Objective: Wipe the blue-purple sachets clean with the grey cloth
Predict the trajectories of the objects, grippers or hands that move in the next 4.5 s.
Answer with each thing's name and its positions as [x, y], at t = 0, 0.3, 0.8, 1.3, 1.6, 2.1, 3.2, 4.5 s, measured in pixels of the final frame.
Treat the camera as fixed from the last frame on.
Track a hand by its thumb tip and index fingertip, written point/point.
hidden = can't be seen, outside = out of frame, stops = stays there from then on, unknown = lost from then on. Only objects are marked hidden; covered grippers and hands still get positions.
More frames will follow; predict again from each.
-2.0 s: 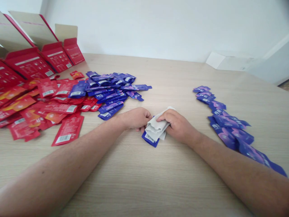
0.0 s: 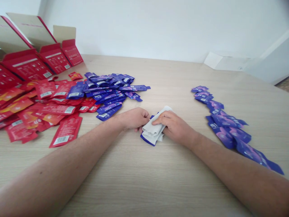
folded grey cloth: [154, 128] [156, 126] [157, 124] [154, 132] [148, 140] [148, 137] [155, 131] [162, 126]
blue-purple sachet: [148, 136] [148, 136] [149, 135] [146, 135] [149, 122] [152, 119] [148, 138] [130, 114]
left hand: [151, 123]/[150, 127] [149, 124]/[149, 127] [148, 124]/[148, 128] [148, 125]/[147, 128] [148, 124]/[146, 128] [147, 124]/[145, 128] [145, 127]/[144, 131] [129, 105]/[126, 102]
right hand: [161, 128]/[151, 127] [163, 126]/[154, 123] [163, 125]/[155, 122] [162, 129]/[152, 127] [156, 136]/[145, 135] [154, 136]/[142, 135] [163, 128]/[152, 124] [172, 122]/[161, 118]

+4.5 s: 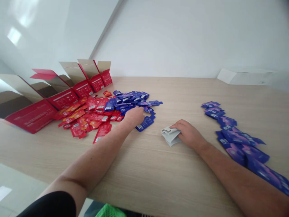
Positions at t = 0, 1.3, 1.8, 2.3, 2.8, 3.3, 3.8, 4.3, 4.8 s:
folded grey cloth: [171, 135] hidden hidden hidden [176, 135] [182, 122] [180, 122] [181, 122] [162, 141]
blue-purple sachet: [145, 124] [140, 120] stops
blue-purple sachet: [232, 150] [232, 150] [234, 149] [228, 139] [186, 110] [159, 143] [166, 147] stops
left hand: [146, 116]/[144, 114] [234, 137]/[228, 135] [231, 136]/[228, 134] [221, 125]/[223, 125] [185, 96]/[183, 92] [167, 128]/[169, 127] [169, 137]/[164, 133] [170, 137]/[166, 139] [164, 132]/[163, 135]

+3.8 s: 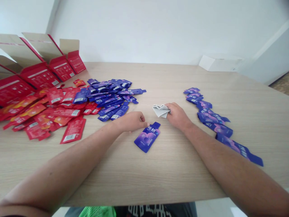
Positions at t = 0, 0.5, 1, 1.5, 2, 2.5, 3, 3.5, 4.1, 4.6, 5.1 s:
folded grey cloth: [161, 110] [162, 110] [142, 132] [141, 139] [146, 127] [141, 139] [145, 129] [142, 138] [145, 130] [141, 141] [144, 133]
blue-purple sachet: [148, 137] [148, 136] [147, 137] [143, 126] [145, 136] [146, 121] [148, 136] [143, 125] [147, 126] [141, 129] [147, 120]
left hand: [150, 127]/[145, 123] [150, 127]/[147, 130] [144, 122]/[144, 125] stops
right hand: [166, 112]/[162, 108] [166, 112]/[162, 108] [150, 130]/[142, 129] [147, 134]/[140, 134] [151, 128]/[143, 128] [149, 132]/[141, 132] [151, 129]/[142, 129] [149, 133]/[141, 133] [150, 131]/[141, 130] [149, 134]/[141, 135] [149, 133]/[141, 132]

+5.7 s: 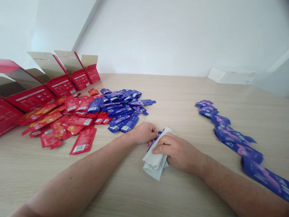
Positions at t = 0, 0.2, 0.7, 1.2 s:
folded grey cloth: [156, 159] [158, 152] [156, 156] [159, 149]
blue-purple sachet: [154, 141] [159, 134] [155, 139] [160, 134]

